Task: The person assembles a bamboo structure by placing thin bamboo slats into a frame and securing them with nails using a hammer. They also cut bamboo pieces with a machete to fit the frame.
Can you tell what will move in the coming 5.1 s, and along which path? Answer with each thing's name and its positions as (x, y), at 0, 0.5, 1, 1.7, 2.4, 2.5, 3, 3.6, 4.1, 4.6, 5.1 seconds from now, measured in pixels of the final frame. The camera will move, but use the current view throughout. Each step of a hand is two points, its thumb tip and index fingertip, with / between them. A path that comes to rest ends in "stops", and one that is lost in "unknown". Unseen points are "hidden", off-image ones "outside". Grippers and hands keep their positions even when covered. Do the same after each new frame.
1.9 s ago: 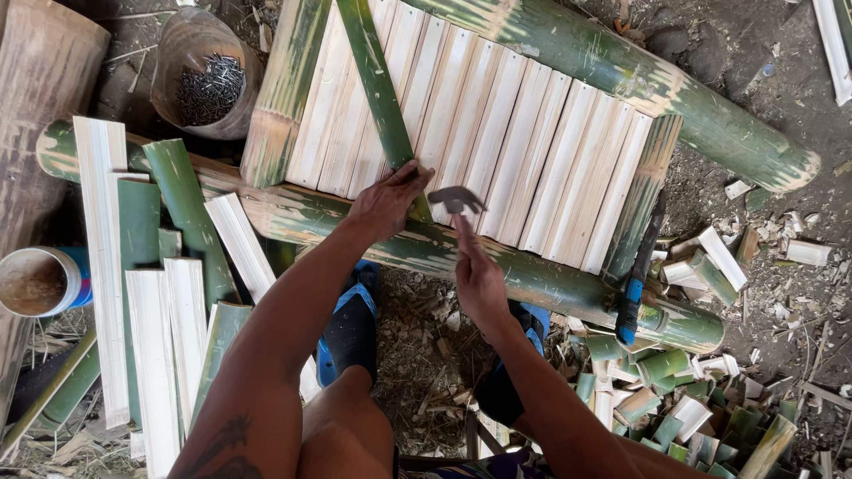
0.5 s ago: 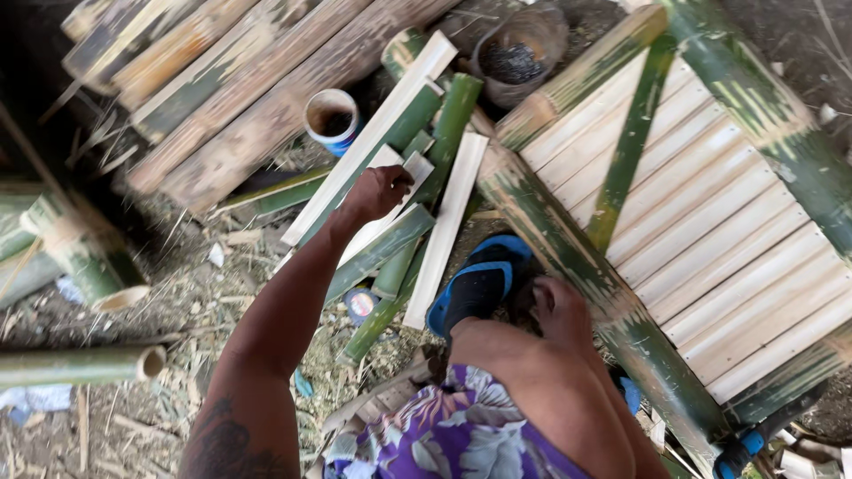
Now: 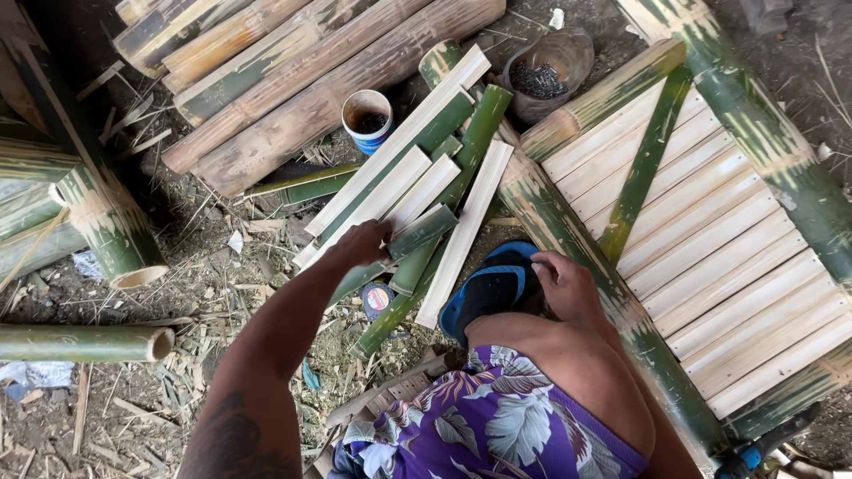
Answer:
machete with blue handle: (776, 436) (776, 436) (776, 436) (769, 442) outside outside outside outside (773, 449) (721, 254) (718, 232)
green bamboo slat: (393, 249) (468, 173) (695, 165) (671, 250) (664, 443) (665, 444) (663, 445) (661, 442) (655, 345) (651, 212) (655, 207)
left hand: (389, 263)/(386, 242) (468, 151)/(464, 151) (721, 145)/(723, 122) (709, 255)/(695, 237) (647, 437)/(651, 422) (645, 437)/(649, 423) (647, 441)/(655, 426) (644, 437)/(654, 422) (673, 347)/(699, 333) (662, 192)/(663, 170) (632, 220)/(663, 232)
right hand: (536, 266)/(535, 253) (591, 273)/(588, 259) (828, 320)/(827, 308) (713, 442)/(728, 461) outside outside outside outside (697, 457)/(709, 464) (637, 299)/(648, 302) (633, 285)/(649, 289)

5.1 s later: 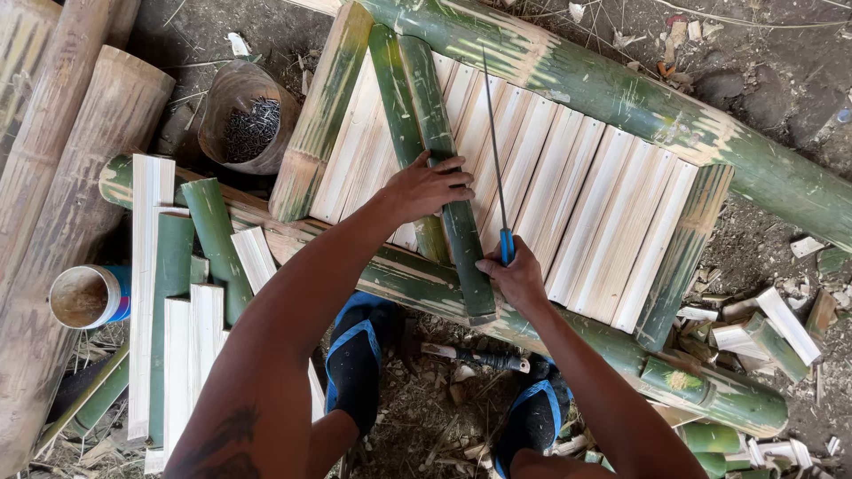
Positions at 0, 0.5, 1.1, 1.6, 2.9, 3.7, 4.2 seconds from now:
machete with blue handle: (499, 180) (505, 171) (544, 231) (648, 338) stops
green bamboo slat: (447, 180) (444, 172) (443, 161) stops
right hand: (480, 264)/(497, 256) (478, 253)/(496, 246) (572, 293)/(577, 290) (566, 317)/(580, 320) (543, 303)/(549, 301) (509, 288)/(518, 286) (547, 304)/(561, 312)

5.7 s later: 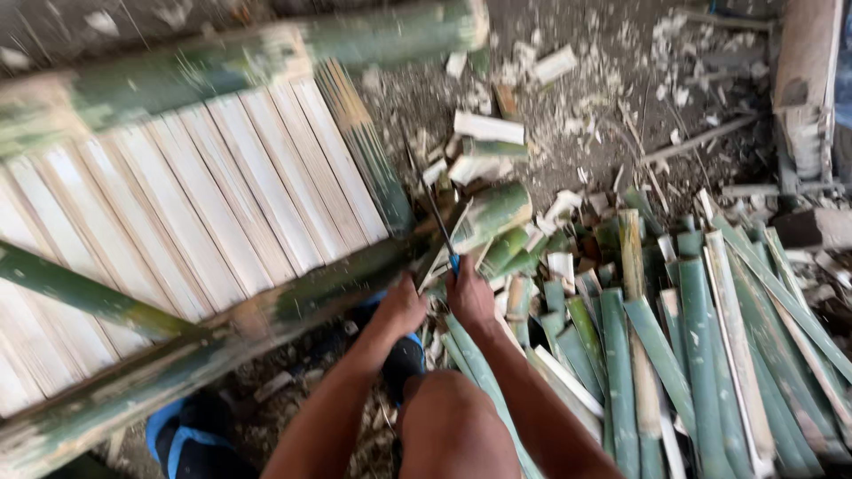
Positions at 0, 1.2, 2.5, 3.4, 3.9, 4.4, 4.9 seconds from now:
machete with blue handle: (435, 213) (448, 212) (450, 225) (238, 208) (200, 245) stops
green bamboo slat: (419, 279) (409, 284) (412, 289) (9, 276) outside (7, 281) outside
left hand: (424, 292)/(410, 273) (407, 308)/(391, 276) (410, 309)/(392, 276) (77, 316)/(124, 280) (106, 305)/(121, 282) (111, 316)/(114, 275) outside
right hand: (447, 262)/(459, 255) (461, 259)/(473, 252) (456, 264)/(467, 252) (320, 259)/(315, 224) (159, 335)/(149, 292) (181, 328)/(161, 297) (53, 423)/(32, 413)

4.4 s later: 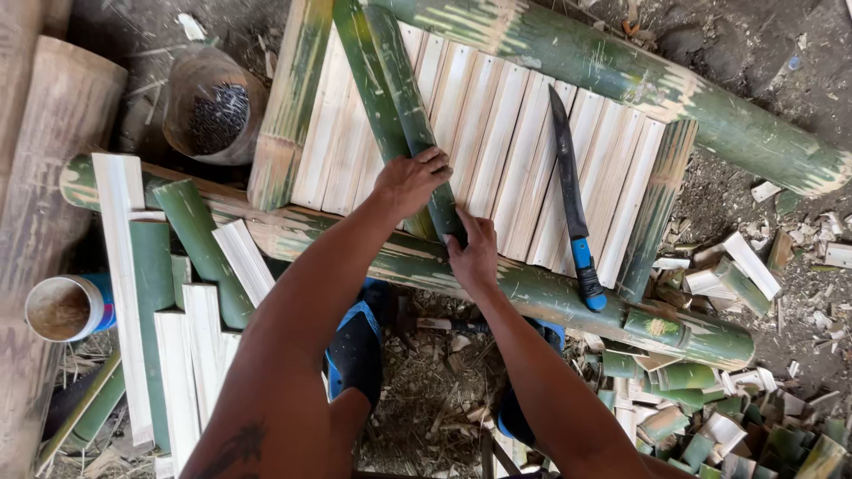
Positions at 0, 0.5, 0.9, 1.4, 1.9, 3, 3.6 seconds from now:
claw hammer: (449, 325) hidden hidden hidden (445, 333) (478, 258) (481, 253)
green bamboo slat: (415, 126) (411, 147) (411, 147) (411, 147) (411, 147) (400, 124) (402, 124)
left hand: (423, 193)/(448, 168) (255, 125)/(256, 107) (218, 138)/(220, 135) (198, 122)/(204, 121) (408, 214)/(412, 212) (445, 250)/(447, 247) (445, 246)/(452, 211)
right hand: (450, 239)/(460, 208) (353, 234)/(352, 218) (328, 232)/(331, 229) (355, 241)/(355, 240) (451, 345)/(444, 325) (487, 292)/(491, 249) (488, 287)/(489, 241)

